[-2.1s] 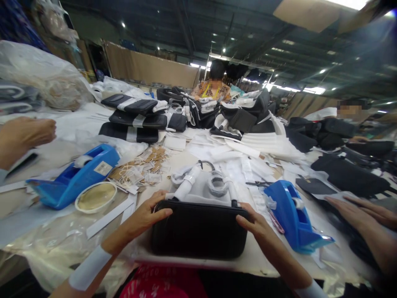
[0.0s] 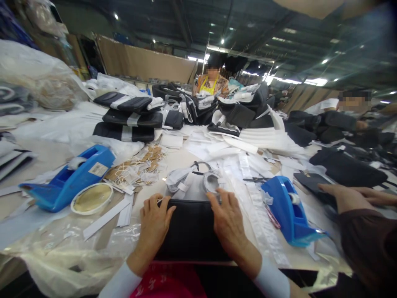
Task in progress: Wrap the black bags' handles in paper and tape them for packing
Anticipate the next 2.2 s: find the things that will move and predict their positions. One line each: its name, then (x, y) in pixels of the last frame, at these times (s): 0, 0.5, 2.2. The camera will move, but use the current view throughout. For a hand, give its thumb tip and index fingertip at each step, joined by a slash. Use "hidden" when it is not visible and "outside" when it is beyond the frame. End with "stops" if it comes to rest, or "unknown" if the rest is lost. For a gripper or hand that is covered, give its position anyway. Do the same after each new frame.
left hand: (171, 206)/(169, 199) (186, 186)/(181, 175) unknown
right hand: (210, 205)/(207, 199) (189, 203)/(187, 204) (192, 192)/(193, 179)

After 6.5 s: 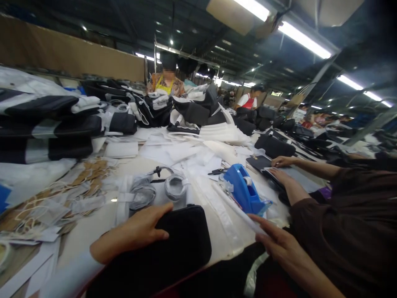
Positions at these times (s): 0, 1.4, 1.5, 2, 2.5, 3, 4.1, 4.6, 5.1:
black handbag with wrapped handles: (158, 238) (159, 234) (158, 236) (158, 238) (159, 237) (158, 228) (169, 220) (161, 226) (155, 228)
short white paper strip: (239, 209) (213, 212) (204, 209) hidden hidden hidden (167, 169) hidden hidden
left hand: (165, 235)/(174, 208) (164, 235)/(173, 223) (163, 236)/(172, 223) (165, 237)/(171, 223) (164, 218)/(162, 222) (156, 218)/(161, 218) unknown
right hand: (255, 232)/(249, 218) (216, 212)/(213, 212) (206, 210)/(202, 212) (192, 214)/(198, 220) (199, 214)/(195, 215) (164, 221)/(153, 206) (173, 174)/(164, 169) (139, 174)/(138, 172) (209, 218)/(204, 217)

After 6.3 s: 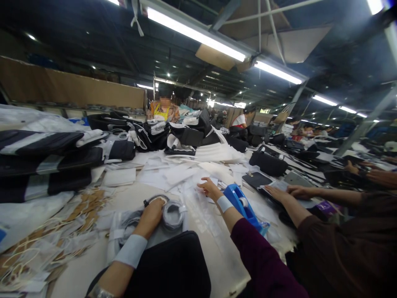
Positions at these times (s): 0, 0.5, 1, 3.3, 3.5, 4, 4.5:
black handbag with wrapped handles: (155, 258) (159, 261) (156, 264) (154, 275) (160, 268) (153, 280) (153, 280)
long translucent paper strip: (211, 217) (233, 249) (284, 294) hidden outside (149, 213) (151, 256)
left hand: (162, 208)/(167, 207) (161, 208)/(164, 210) (168, 211)/(165, 208) (151, 198)/(151, 194) (151, 197)/(151, 194) (139, 191)/(145, 193) (159, 205)/(160, 208)
right hand: (198, 183)/(199, 184) (243, 239)/(231, 226) (256, 253)/(249, 236) unknown

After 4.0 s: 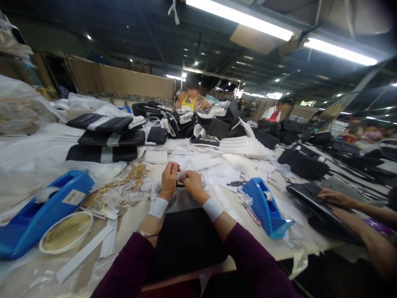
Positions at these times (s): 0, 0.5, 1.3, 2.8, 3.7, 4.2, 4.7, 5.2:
black handbag with wrapped handles: (185, 230) (185, 230) (185, 230) (184, 235) (183, 238) stops
long translucent paper strip: (182, 186) (184, 216) (188, 226) (188, 246) (187, 282) (187, 277) (185, 246) (187, 244)
left hand: (176, 167)/(179, 170) (188, 182)/(188, 185) (185, 207)/(187, 199) (185, 247)/(196, 234) (186, 259)/(195, 233) (186, 257)/(194, 231) (179, 263)/(190, 253) (175, 260)/(189, 247)
right hand: (181, 180)/(182, 180) (190, 213)/(184, 221) (194, 241)/(191, 250) (210, 284)/(190, 267) outside outside (188, 226)/(185, 234) (192, 221)/(188, 228)

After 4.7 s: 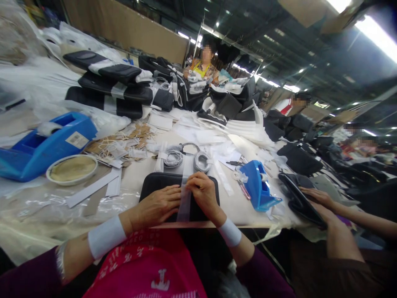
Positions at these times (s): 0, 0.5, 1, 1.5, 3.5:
right hand: (190, 184)/(186, 189) (192, 182)/(188, 186) (190, 181)/(190, 184) (196, 179)/(193, 178) (256, 195)/(252, 204)

